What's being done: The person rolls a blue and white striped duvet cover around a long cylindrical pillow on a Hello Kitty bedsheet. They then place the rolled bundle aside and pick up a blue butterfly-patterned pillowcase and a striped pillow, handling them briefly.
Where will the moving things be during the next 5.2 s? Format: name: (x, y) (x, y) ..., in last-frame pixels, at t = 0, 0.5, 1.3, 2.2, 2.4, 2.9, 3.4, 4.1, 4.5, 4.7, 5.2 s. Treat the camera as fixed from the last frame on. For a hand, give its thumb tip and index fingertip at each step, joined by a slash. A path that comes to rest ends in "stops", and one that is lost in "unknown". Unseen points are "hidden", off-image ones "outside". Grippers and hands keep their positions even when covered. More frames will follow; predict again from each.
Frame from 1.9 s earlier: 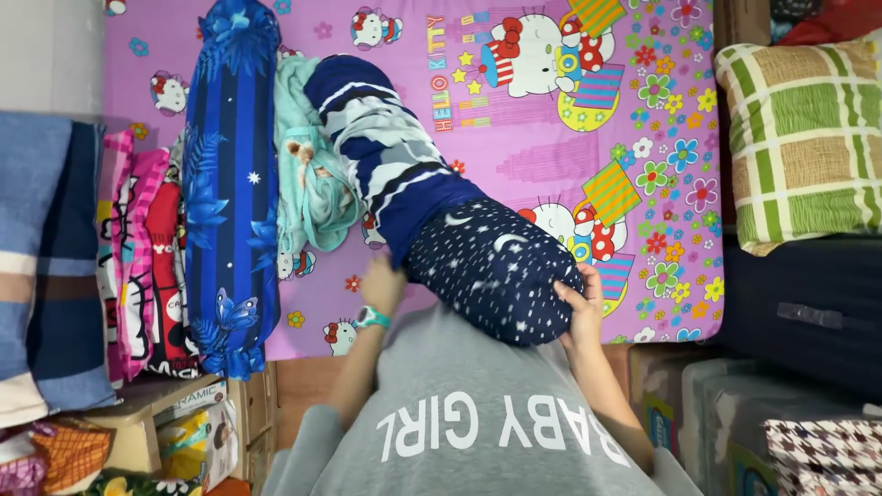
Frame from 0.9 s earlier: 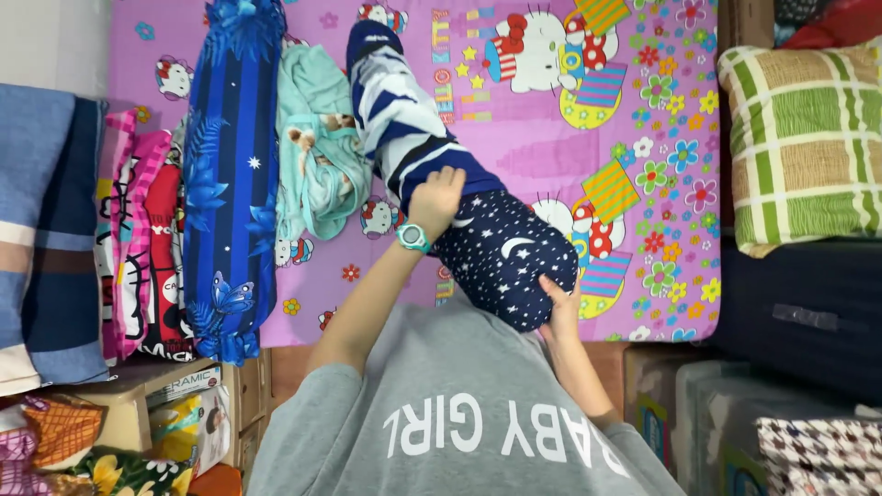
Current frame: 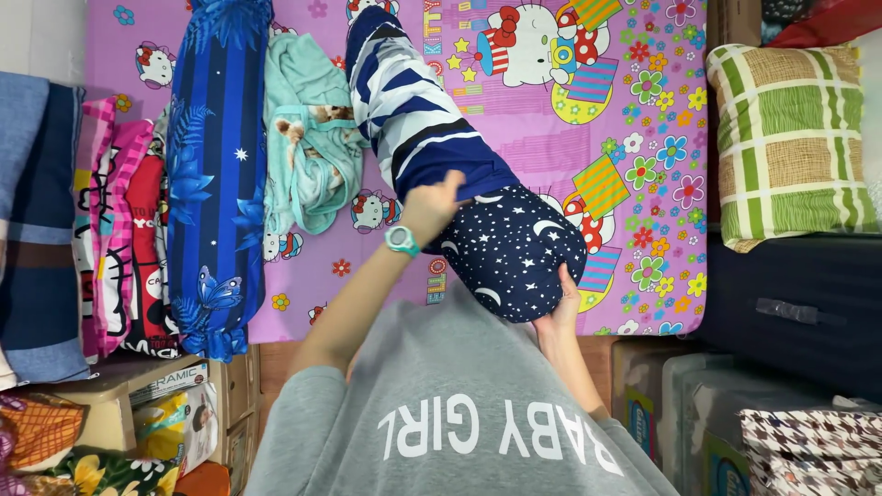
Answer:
navy and white geometric bolster cover: (419, 113) (433, 136) (389, 157) (376, 132) (392, 111) (401, 136) (391, 133) (381, 140) (409, 138) (410, 142) (419, 143)
navy star-and-moon bolster pillow: (514, 254) (524, 260) (477, 275) (500, 234) (469, 249) (491, 272) (469, 284) (495, 273) (492, 271) (506, 271) (509, 257)
left hand: (451, 196)/(454, 181) (453, 246)/(450, 228) (439, 226)/(432, 236) (436, 216)/(429, 209) (405, 237)/(386, 222) (460, 233)/(456, 230) (464, 240)/(450, 215) (477, 223)/(471, 216) (433, 191)/(426, 190) (458, 205)/(455, 204) (412, 182)/(407, 186)
right hand: (564, 263)/(546, 251) (553, 274)/(556, 256) (504, 319)/(473, 294) (529, 272)/(548, 232) (504, 296)/(495, 268) (510, 294)/(512, 268) (493, 320)/(474, 309) (516, 286)/(531, 258) (513, 294)/(529, 256) (536, 284)/(545, 243) (551, 274)/(541, 243)

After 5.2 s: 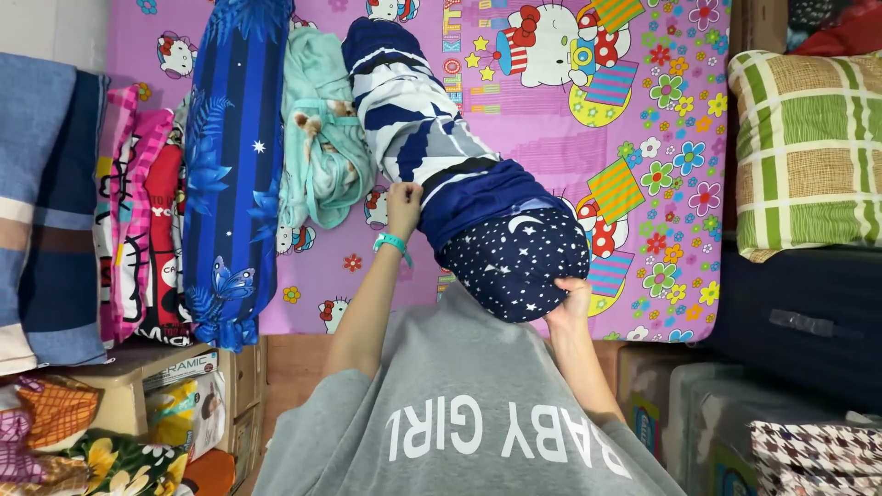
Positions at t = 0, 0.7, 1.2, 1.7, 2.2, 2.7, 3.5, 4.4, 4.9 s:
navy and white geometric bolster cover: (430, 145) (419, 137) (430, 151) (420, 154) (442, 174) (447, 163) (454, 101) (447, 112) (441, 98)
navy star-and-moon bolster pillow: (517, 262) (512, 262) (511, 285) (504, 277) (546, 295) (504, 298) (467, 231) (478, 239) (499, 205)
left hand: (421, 183)/(416, 187) (415, 187)/(415, 198) (491, 228)/(487, 231) (447, 241)/(434, 233) (524, 276)/(521, 276) (448, 167)/(463, 176) (447, 191)/(447, 181) (436, 243)/(442, 230) (460, 209)/(464, 194)
right hand: (560, 281)/(550, 249) (554, 282)/(564, 268) (522, 286)/(543, 274) (543, 266)/(528, 252) (569, 261)/(549, 253) (517, 298)/(536, 286) (471, 237)/(464, 221) (484, 203)/(502, 203) (459, 244)/(470, 217)

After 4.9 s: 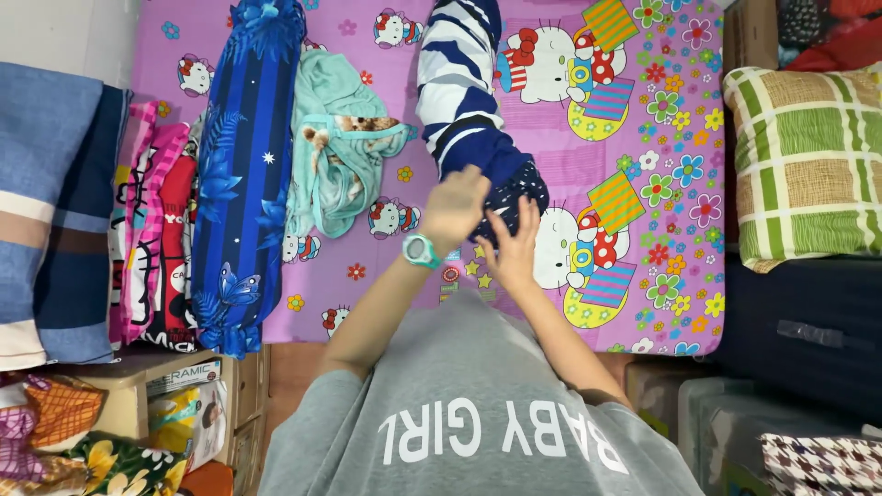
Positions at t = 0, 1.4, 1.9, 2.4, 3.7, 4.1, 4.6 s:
navy and white geometric bolster cover: (460, 96) (456, 133) (468, 133) (513, 202) (561, 203) (549, 224) (482, 159)
navy star-and-moon bolster pillow: (515, 200) (482, 221) hidden hidden hidden hidden (281, 163)
left hand: (477, 204)/(482, 189) (457, 212)/(452, 197) (491, 232)/(487, 223) (505, 282)/(502, 281) (453, 259)/(450, 264) (411, 213)/(416, 225) (407, 195)/(404, 172)
right hand: (476, 240)/(487, 211) (473, 255)/(462, 240) (515, 237)/(543, 211) (627, 317)/(621, 302) (590, 246)/(593, 238) (593, 262)/(603, 256) (636, 198)/(638, 191)

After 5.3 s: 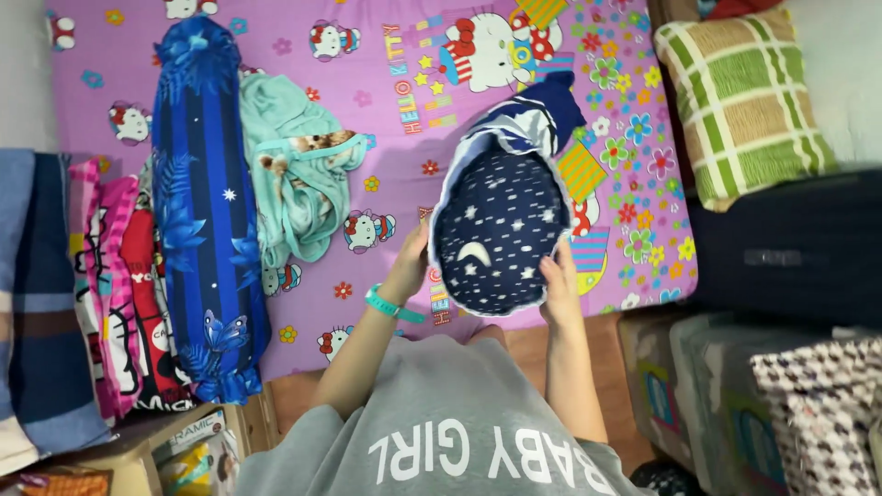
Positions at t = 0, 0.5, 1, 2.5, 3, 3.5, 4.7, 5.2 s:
navy and white geometric bolster cover: (517, 135) (492, 170) (472, 179) (446, 186) (451, 184) (456, 170) (420, 225) (422, 220)
navy star-and-moon bolster pillow: (498, 231) (457, 274) (435, 275) hidden hidden (414, 255) hidden hidden
left hand: (426, 230)/(445, 217) (412, 259)/(410, 254) (389, 237)/(394, 229) (434, 274)/(445, 258) (459, 287)/(459, 280) (401, 263)/(400, 264) (295, 319)/(274, 325) (312, 303)/(294, 323)
right hand: (544, 261)/(547, 226) (513, 266)/(509, 249) (478, 301)/(485, 280) (436, 229)/(471, 191) (462, 211)/(468, 199) (414, 230)/(447, 185) (436, 294)/(435, 279) (445, 304)/(447, 297)

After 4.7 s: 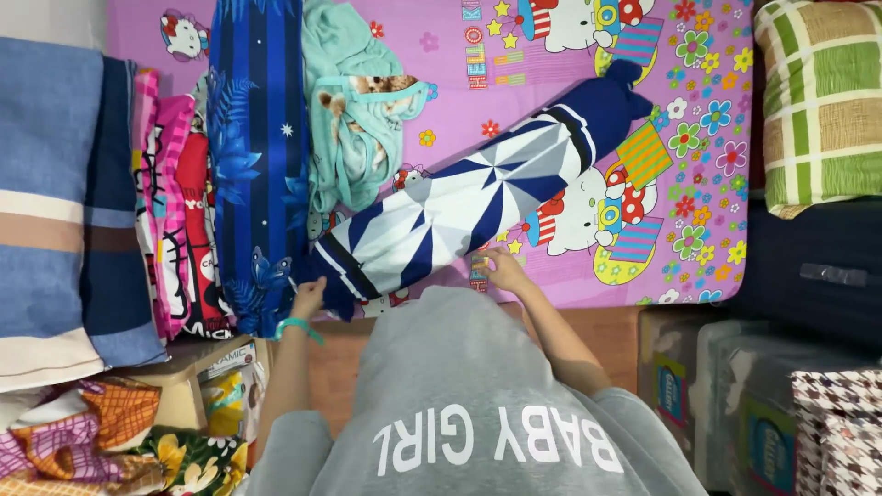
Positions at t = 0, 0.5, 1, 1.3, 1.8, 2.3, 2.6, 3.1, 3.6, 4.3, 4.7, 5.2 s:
navy and white geometric bolster cover: (469, 197) (471, 192) (477, 188) (476, 197) (501, 200) (476, 247) (473, 243) (473, 242) (434, 229) (468, 197) (480, 114) (513, 113)
left hand: (331, 273)/(306, 276) (350, 260)/(326, 277) (344, 249)/(336, 251) (378, 247)/(381, 249) (427, 332)/(414, 333) (338, 308)/(309, 313) (353, 304)/(309, 323) (333, 286)/(327, 307) (261, 281)/(263, 290) (396, 310)/(373, 338) (465, 205)/(455, 226) (519, 236)/(505, 222)
right hand: (476, 270)/(475, 255) (482, 282)/(484, 275) (487, 285)/(483, 280) (492, 255)/(483, 260) (487, 201)/(466, 198) (516, 257)/(510, 259) (506, 269)/(502, 270) (502, 275)/(500, 277) (503, 287)/(503, 286) (584, 173)/(559, 155) (511, 181)/(514, 160) (556, 225)/(551, 202)

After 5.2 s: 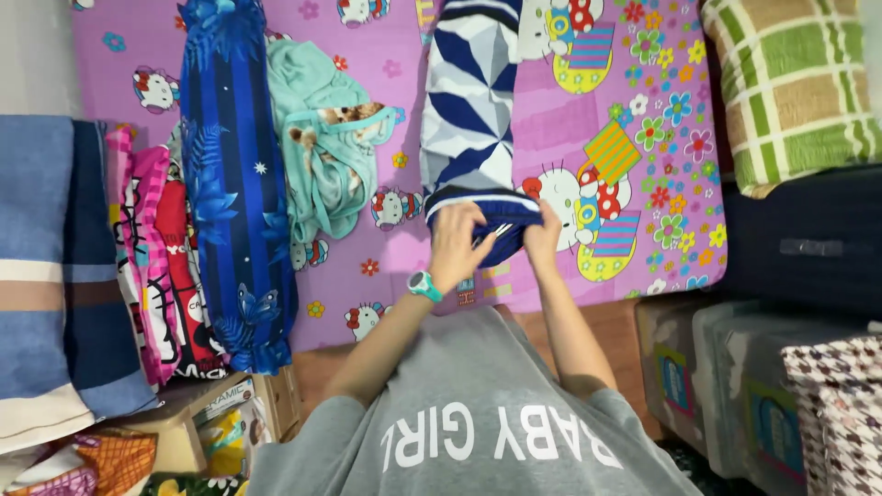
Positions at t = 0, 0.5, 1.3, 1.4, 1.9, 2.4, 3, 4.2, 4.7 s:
navy and white geometric bolster cover: (471, 121) (474, 127) (481, 125) (473, 116) (463, 128) (520, 171) (526, 171) (610, 228) (776, 180)
left hand: (488, 239)/(473, 227) (461, 246)/(437, 230) (490, 246)/(483, 236) (471, 249)/(459, 229) (450, 271)/(439, 278) (426, 277)/(420, 272) (467, 299)/(460, 296) (570, 223)/(574, 221) (716, 174)/(718, 176)
right hand: (531, 225)/(523, 203) (533, 206)/(527, 201) (505, 188)/(514, 160) (500, 192)/(504, 173) (506, 219)/(501, 203) (616, 342)/(620, 322) (602, 280)/(593, 297) (671, 363)/(680, 335) (793, 322)/(805, 316)

